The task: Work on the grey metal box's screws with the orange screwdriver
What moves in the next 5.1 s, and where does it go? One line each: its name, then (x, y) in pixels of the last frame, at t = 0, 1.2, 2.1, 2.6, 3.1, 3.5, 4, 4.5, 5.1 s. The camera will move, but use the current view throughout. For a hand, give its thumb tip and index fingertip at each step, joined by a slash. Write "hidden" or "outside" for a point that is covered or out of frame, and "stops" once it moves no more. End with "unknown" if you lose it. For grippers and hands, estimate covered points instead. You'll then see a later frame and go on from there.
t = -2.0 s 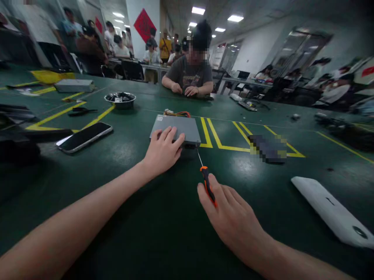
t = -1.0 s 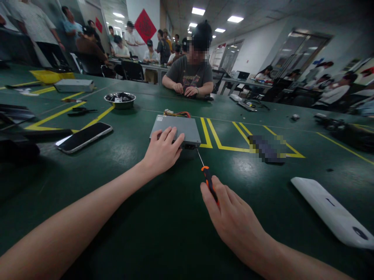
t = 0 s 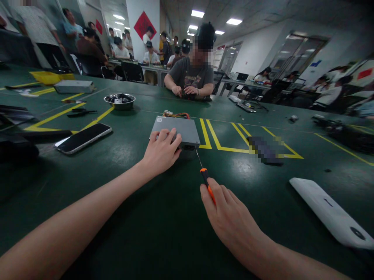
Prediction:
orange and black screwdriver: (205, 175) (206, 173) (195, 172) (194, 172) (188, 174) (189, 172) stops
right hand: (218, 200)/(202, 188) (205, 193)/(205, 184) (198, 191)/(198, 180) (199, 190)/(197, 181) (191, 202)/(184, 195) (192, 198)/(185, 188) (192, 199)/(188, 186) (197, 197)/(189, 184) (200, 196)/(188, 185)

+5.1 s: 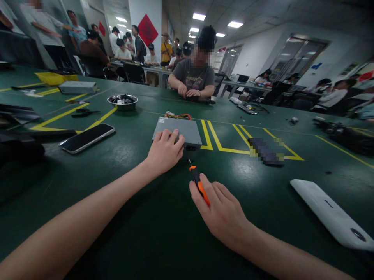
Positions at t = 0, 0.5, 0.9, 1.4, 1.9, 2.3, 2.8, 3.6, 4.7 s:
orange and black screwdriver: (195, 173) (197, 172) (197, 171) (198, 172) (195, 173) (194, 174) (200, 178) (207, 175) (209, 174)
right hand: (202, 195)/(191, 185) (198, 194)/(195, 182) (197, 196)/(196, 181) (201, 194)/(196, 183) (204, 195)/(194, 183) (194, 194)/(190, 183) (196, 204)/(195, 192) (208, 195)/(203, 187) (218, 194)/(207, 183)

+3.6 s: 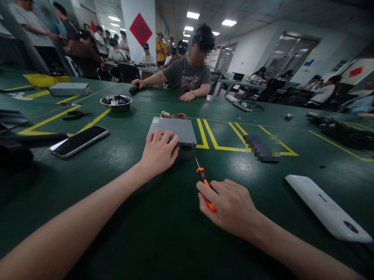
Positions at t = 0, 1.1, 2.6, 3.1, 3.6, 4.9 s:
right hand: (202, 196)/(197, 187) (212, 194)/(202, 183) (211, 193)/(202, 182) (211, 194)/(202, 181) (214, 194)/(201, 181) (211, 192)/(203, 182)

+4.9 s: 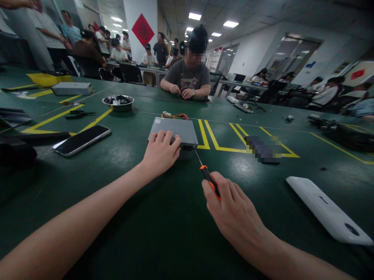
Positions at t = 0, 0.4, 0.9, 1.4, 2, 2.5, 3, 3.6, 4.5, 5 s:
orange and black screwdriver: (206, 172) (208, 171) (205, 174) (194, 174) (195, 169) (186, 175) (188, 173) (190, 172) stops
right hand: (213, 192)/(205, 182) (215, 190)/(207, 180) (211, 192)/(203, 182) (202, 193)/(194, 182) (200, 187)/(196, 178) (193, 203)/(178, 196) (195, 200)/(179, 191) (197, 193)/(187, 186) (192, 196)/(184, 186) (191, 194)/(188, 181)

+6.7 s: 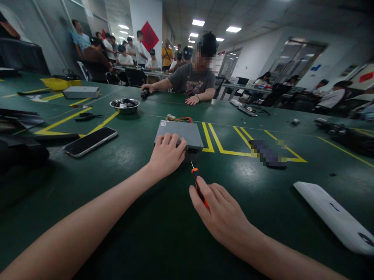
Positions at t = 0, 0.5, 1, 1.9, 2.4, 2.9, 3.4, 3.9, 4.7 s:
orange and black screwdriver: (196, 175) (196, 175) (201, 174) (215, 173) (210, 177) (213, 176) stops
right hand: (204, 199)/(190, 189) (202, 196)/(195, 187) (206, 198)/(203, 186) (220, 189)/(217, 180) (222, 201)/(207, 188) (224, 199)/(210, 188) (222, 202)/(210, 189) (223, 199)/(210, 187) (226, 197)/(212, 186)

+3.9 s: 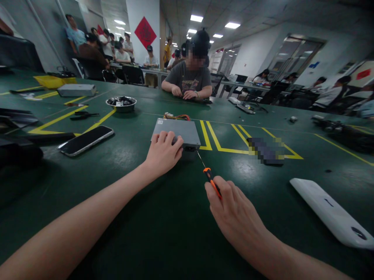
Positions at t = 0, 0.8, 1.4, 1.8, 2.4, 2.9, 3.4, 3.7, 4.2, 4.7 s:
orange and black screwdriver: (209, 174) (209, 172) (208, 174) (209, 173) (208, 172) (209, 173) (208, 174) (209, 174) (198, 172) (191, 172)
right hand: (219, 196)/(206, 184) (221, 194)/(208, 183) (215, 194)/(208, 184) (216, 191)/(208, 183) (213, 192)/(208, 182) (209, 192)/(208, 182) (209, 190)/(209, 185) (213, 193)/(210, 185) (202, 189)/(200, 181) (195, 200)/(188, 195)

